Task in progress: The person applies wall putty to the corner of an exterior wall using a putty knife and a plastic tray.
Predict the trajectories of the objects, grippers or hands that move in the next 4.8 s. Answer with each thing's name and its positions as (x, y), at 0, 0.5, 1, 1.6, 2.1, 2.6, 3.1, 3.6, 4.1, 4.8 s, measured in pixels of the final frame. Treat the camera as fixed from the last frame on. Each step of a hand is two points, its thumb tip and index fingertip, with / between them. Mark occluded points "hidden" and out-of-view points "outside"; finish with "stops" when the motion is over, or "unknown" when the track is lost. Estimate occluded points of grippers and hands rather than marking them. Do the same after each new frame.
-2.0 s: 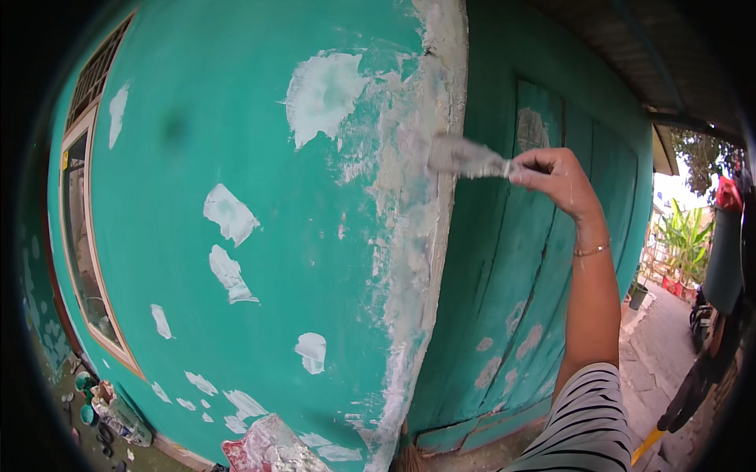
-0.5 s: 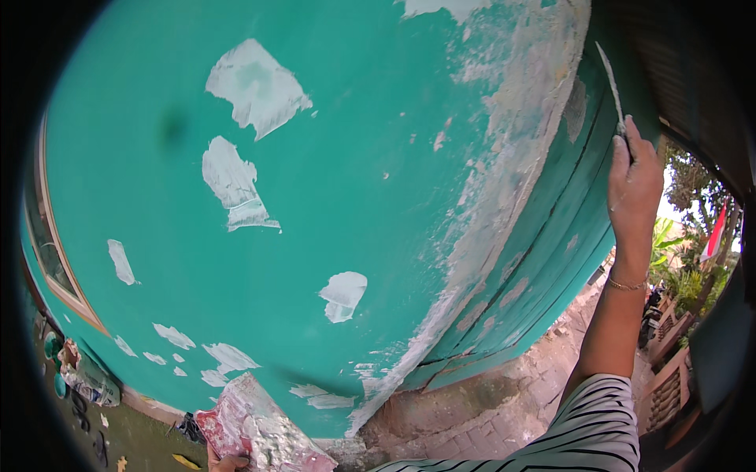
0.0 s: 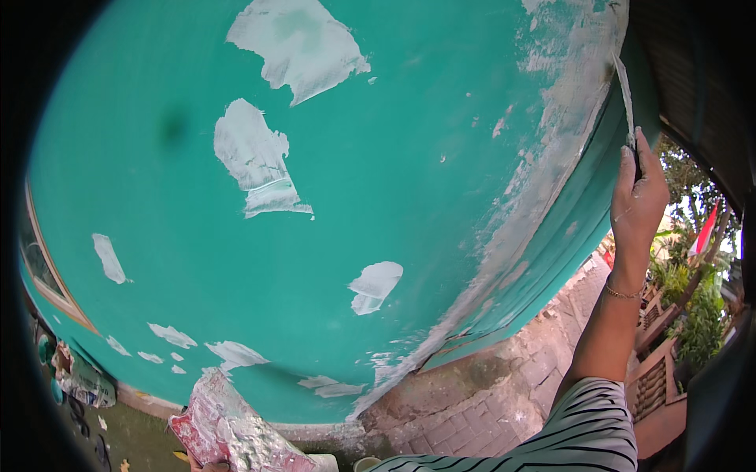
metal putty knife: (627, 104) (614, 162) (634, 102) (641, 66) (654, 81) (599, 79) (503, 350) (469, 411) (470, 435) (517, 400)
red plastic putty tray: (236, 434) (267, 437) (292, 445) (304, 443) (300, 429) (264, 423) (288, 414) (339, 415) (371, 407) (457, 392)
left hand: (225, 470)/(197, 430) (256, 471)/(222, 435) outside/(243, 439) (286, 467)/(265, 444) (282, 460)/(250, 410) (242, 450)/(227, 407) (260, 429)/(251, 381) (312, 431)/(304, 374) (352, 424)/(345, 362) (438, 410)/(429, 352)
right hand: (630, 152)/(638, 129) (626, 208)/(627, 181) (636, 144)/(637, 126) (645, 102)/(644, 109) (647, 121)/(650, 103) (583, 126)/(586, 119) (558, 403)/(555, 359) (529, 419)/(510, 391) (514, 458)/(506, 433) (557, 415)/(552, 396)

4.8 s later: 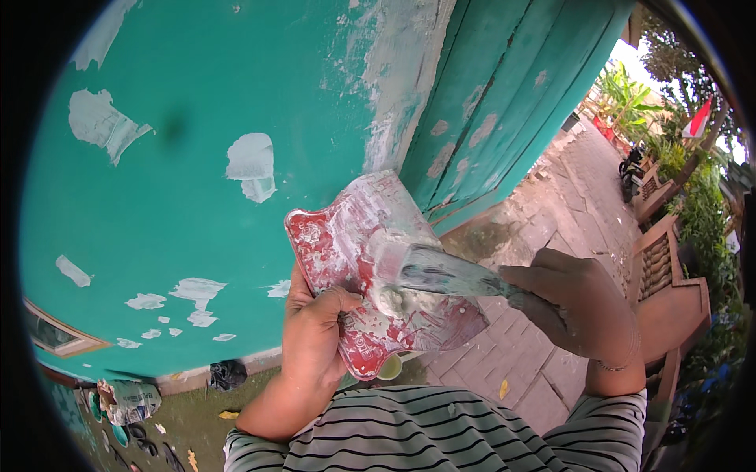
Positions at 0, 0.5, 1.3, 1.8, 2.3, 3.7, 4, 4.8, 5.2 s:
metal putty knife: (467, 278) (507, 289) (549, 67) outside outside outside outside outside outside
red plastic putty tray: (380, 274) (383, 262) (355, 269) (342, 241) (351, 235) (369, 230) (358, 235) (370, 224) (387, 230)
left hand: (358, 301)/(338, 229) (355, 289)/(344, 212) (319, 292)/(312, 220) (318, 288)/(311, 250) (334, 284)/(306, 237) (346, 280)/(343, 241) (336, 284)/(334, 254) (354, 270)/(343, 228) (365, 280)/(356, 230)
right hand: (527, 301)/(514, 273) (553, 342)/(546, 303) (576, 149)/(550, 106) outside outside outside outside outside (516, 54)/(515, 18)

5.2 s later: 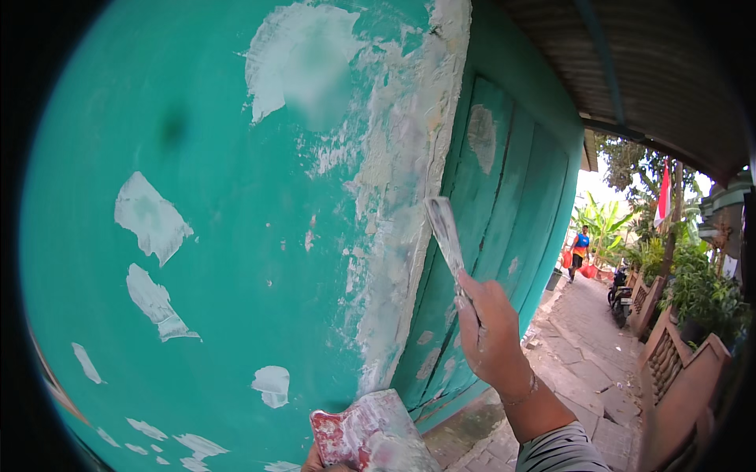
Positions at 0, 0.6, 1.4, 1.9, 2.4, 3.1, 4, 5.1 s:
metal putty knife: (452, 251) (472, 192) (505, 83) (483, 268) (412, 461) (436, 449) (505, 394) (522, 393)
red plastic putty tray: (372, 439) (361, 445) (338, 449) outside outside outside (448, 441) (471, 438)
left hand: outside/(348, 437) outside/(334, 439) outside/(308, 445) outside outside outside unknown
right hand: (466, 303)/(463, 273) (505, 243)/(497, 215) (529, 131)/(526, 112) (518, 323)/(515, 290) outside outside (521, 429)/(502, 422) (537, 426)/(518, 423)

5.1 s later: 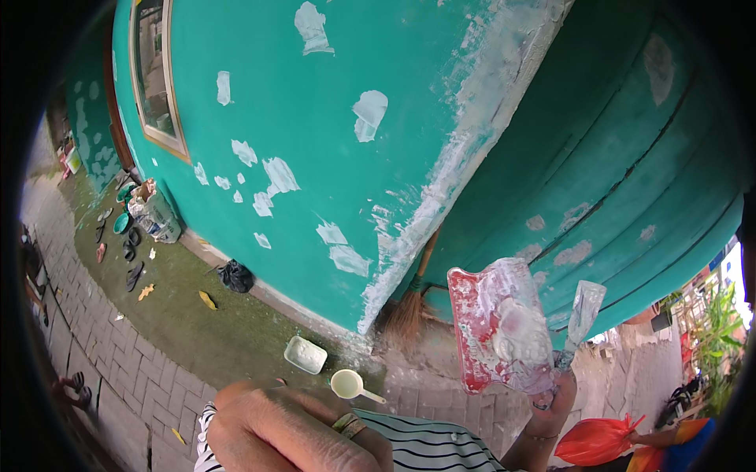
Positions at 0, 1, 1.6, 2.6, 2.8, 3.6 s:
metal putty knife: (579, 324) (573, 341) (561, 342) (487, 302) (451, 288) (341, 378)
red plastic putty tray: (502, 327) (504, 337) (480, 339) (397, 303) (349, 286) (261, 324)
left hand: outside (465, 431)/(462, 426) outside/(410, 461) (300, 292)/(324, 290) (295, 266)/(337, 264) (238, 313)/(249, 313)
right hand: (559, 376)/(549, 355) (553, 371)/(549, 354) (538, 381)/(534, 366) (457, 354)/(456, 335) (424, 346)/(416, 330) (350, 388)/(348, 381)

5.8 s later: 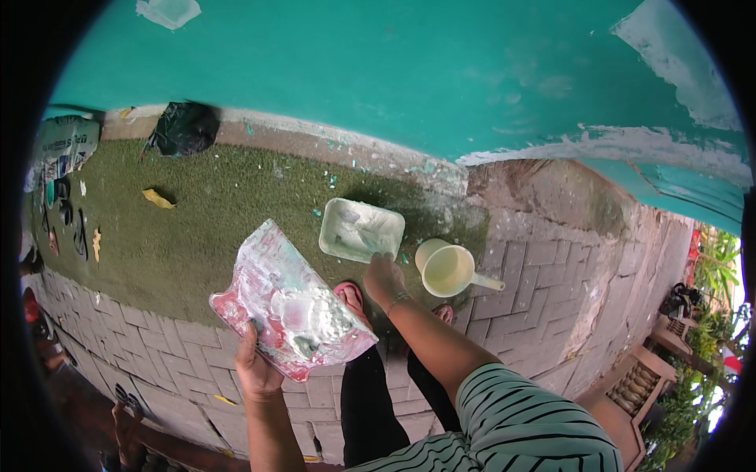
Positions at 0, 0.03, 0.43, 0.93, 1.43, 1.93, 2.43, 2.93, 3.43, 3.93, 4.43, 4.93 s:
metal putty knife: (367, 240) (368, 238) (381, 245) (382, 246) (497, 315) hidden hidden hidden hidden hidden hidden hidden
red plastic putty tray: (289, 304) (288, 304) (287, 303) (285, 292) (340, 305) hidden hidden hidden hidden hidden hidden hidden
left hand: (246, 327)/(260, 300) (244, 327)/(259, 300) (244, 325)/(258, 299) (248, 309)/(262, 288) (283, 309)/(302, 286) unknown
right hand: (374, 266)/(377, 259) (375, 261)/(377, 255) (383, 269)/(386, 265) (389, 266)/(383, 262) (524, 352)/(503, 332) unknown

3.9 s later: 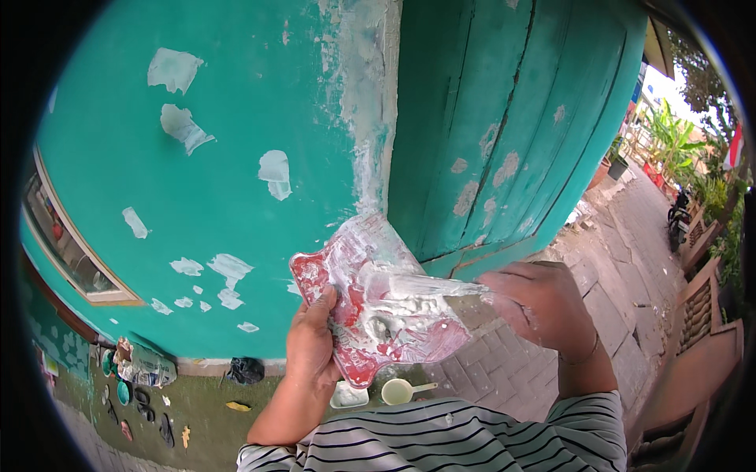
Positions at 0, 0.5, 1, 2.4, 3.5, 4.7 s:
metal putty knife: (431, 287) (477, 291) (497, 276) (505, 256) (455, 33) (417, 57)
red plastic putty tray: (376, 302) (420, 290) (441, 285) (433, 291) (267, 277) (278, 263)
left hand: (332, 288)/(346, 274) (386, 279)/(394, 268) (409, 272)/(418, 264) (393, 271)/(405, 260) (229, 295)/(247, 280) (244, 277)/(258, 265)
right hand: (501, 299)/(491, 280) (527, 301)/(517, 283) (537, 292)/(530, 272) (541, 261)/(532, 247) (457, 66)/(463, 49) (435, 76)/(432, 61)

